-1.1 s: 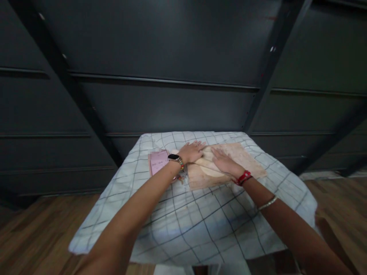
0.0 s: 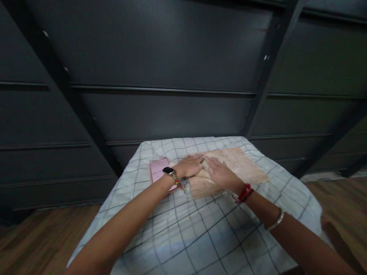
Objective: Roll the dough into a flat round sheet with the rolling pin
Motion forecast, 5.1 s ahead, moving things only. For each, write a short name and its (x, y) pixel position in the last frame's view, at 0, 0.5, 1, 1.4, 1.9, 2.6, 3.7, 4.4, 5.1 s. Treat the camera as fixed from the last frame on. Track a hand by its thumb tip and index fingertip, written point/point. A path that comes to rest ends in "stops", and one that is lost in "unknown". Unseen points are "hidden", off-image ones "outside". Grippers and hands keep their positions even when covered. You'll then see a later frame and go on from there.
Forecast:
wooden rolling pin: (205, 174) (206, 171) (205, 174) (206, 178) (208, 175) (211, 173) (211, 177) (212, 169) (212, 179)
left hand: (203, 163)/(207, 156) (202, 164)/(205, 154) (202, 165)/(205, 157) (201, 166)/(204, 157) (200, 165)/(201, 155) (206, 164)/(210, 153) (208, 166)/(212, 157) (205, 158)/(209, 147) (206, 167)/(210, 158)
right hand: (210, 168)/(204, 158) (208, 168)/(204, 157) (209, 170)/(206, 159) (211, 165)/(207, 154) (219, 179)/(217, 174) (221, 178)/(215, 169) (220, 183)/(214, 175) (223, 180)/(213, 168) (221, 188)/(213, 176)

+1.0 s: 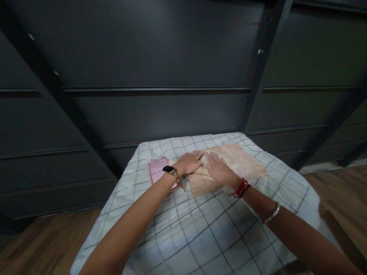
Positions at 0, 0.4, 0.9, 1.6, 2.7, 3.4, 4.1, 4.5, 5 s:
wooden rolling pin: (204, 172) (205, 176) (207, 173) (210, 171) (210, 175) (210, 167) (211, 176) (211, 176) (216, 168)
left hand: (200, 163)/(204, 155) (200, 164)/(202, 155) (198, 163)/(199, 154) (205, 163)/(208, 151) (206, 164)/(210, 155) (203, 157)/(206, 145) (204, 165)/(209, 156) (202, 165)/(206, 153) (206, 162)/(209, 151)
right hand: (208, 168)/(204, 157) (209, 163)/(205, 152) (218, 177)/(216, 171) (220, 175)/(214, 167) (219, 180)/(212, 172) (222, 177)/(211, 165) (220, 186)/(212, 174) (227, 181)/(212, 174) (221, 160)/(214, 152)

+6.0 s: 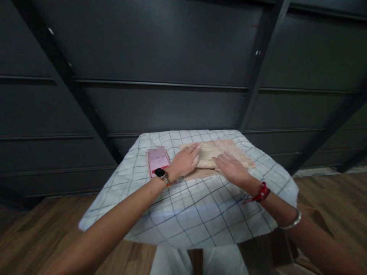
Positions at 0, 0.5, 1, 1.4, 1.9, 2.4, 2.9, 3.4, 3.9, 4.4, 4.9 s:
wooden rolling pin: (207, 164) (210, 155) (212, 161) (214, 166) (214, 152) (206, 156) (210, 159) (215, 165) (211, 156) (203, 147) (202, 145)
left hand: (198, 156)/(201, 144) (201, 150)/(203, 144) (203, 156)/(205, 150) (206, 162)/(207, 153) (204, 149)/(204, 138) (199, 143)/(198, 135) (199, 154)/(200, 147) (207, 163)/(206, 152) (199, 151)/(200, 139) (192, 143)/(192, 136) (193, 136)/(191, 134)
right hand: (216, 167)/(212, 160) (215, 145)/(212, 141) (219, 154)/(215, 149) (222, 162)/(219, 156) (222, 157)/(219, 150) (210, 147)/(207, 144) (214, 152)/(210, 147) (221, 162)/(215, 158) (221, 160)/(218, 153) (207, 143)/(207, 144) (207, 135)/(209, 137)

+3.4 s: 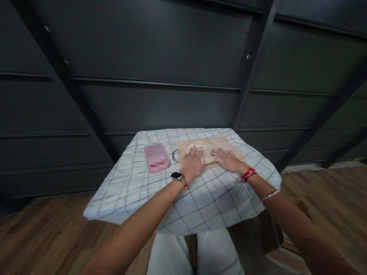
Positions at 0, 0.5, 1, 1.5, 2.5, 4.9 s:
wooden rolling pin: (209, 160) (205, 151) (198, 145) (197, 142) (197, 146) (192, 143)
left hand: (201, 158)/(200, 149) (194, 147)/(195, 136) (188, 140)/(187, 134) (189, 134)/(187, 132) (189, 144)/(187, 140) (185, 140)/(181, 137)
right hand: (214, 157)/(209, 154) (214, 155)/(212, 149) (202, 140)/(201, 142) (202, 133)/(204, 136) (202, 143)/(202, 143) (194, 136)/(193, 138)

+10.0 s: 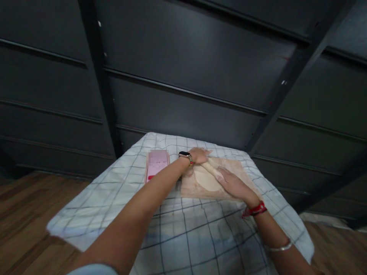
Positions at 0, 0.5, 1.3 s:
wooden rolling pin: (211, 170) (205, 172) (206, 175)
left hand: (206, 159)/(212, 153) (202, 161)/(208, 159) (200, 161)/(200, 160)
right hand: (217, 176)/(213, 170) (206, 187)/(209, 175) (215, 187)/(210, 176)

